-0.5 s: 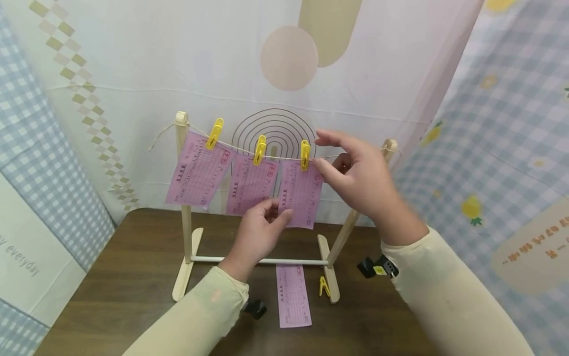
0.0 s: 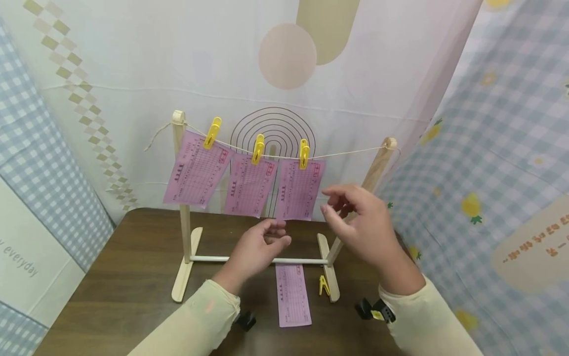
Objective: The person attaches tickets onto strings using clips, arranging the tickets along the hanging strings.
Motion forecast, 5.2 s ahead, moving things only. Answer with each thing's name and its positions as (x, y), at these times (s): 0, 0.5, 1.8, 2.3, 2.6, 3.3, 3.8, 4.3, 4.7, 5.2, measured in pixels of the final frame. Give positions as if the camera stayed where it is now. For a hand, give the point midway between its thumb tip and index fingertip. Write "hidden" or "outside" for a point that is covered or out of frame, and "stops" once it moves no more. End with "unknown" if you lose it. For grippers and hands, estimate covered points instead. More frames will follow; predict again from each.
pink paper ticket: (293, 295) (293, 295) (286, 297) (283, 296) (282, 293) (280, 286) (285, 265) (298, 248) (303, 228) (330, 208)
yellow plastic clip: (324, 286) (324, 286) (321, 285) (319, 283) (319, 282) (318, 282) (320, 261) (340, 225) (359, 200) (371, 155)
left hand: (290, 231) (289, 262) (282, 293) (278, 286) (273, 282) (273, 281) (278, 265) (286, 250) (292, 233) (316, 213)
right hand: (326, 201) (323, 251) (324, 293) (321, 289) (322, 290) (322, 288) (323, 256) (347, 225) (367, 198) (381, 148)

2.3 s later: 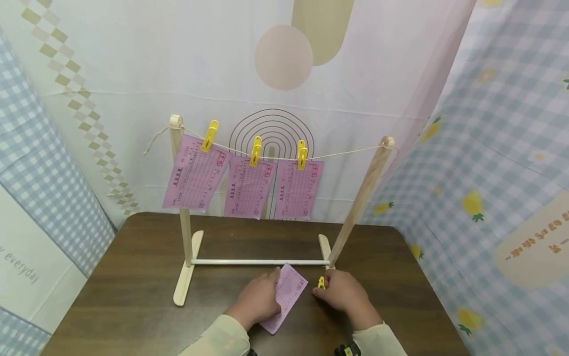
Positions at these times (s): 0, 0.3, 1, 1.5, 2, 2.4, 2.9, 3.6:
pink paper ticket: (284, 298) (283, 295) (282, 287) (285, 266) (298, 250) (303, 229) (329, 208) (345, 195)
yellow plastic clip: (321, 284) (320, 283) (320, 283) (321, 262) (340, 225) (358, 199) (368, 155) (365, 140)
left hand: (280, 287) (275, 284) (274, 283) (279, 267) (287, 251) (292, 234) (316, 214) (330, 200)
right hand: (323, 290) (324, 290) (324, 289) (324, 257) (347, 225) (366, 198) (379, 147) (371, 130)

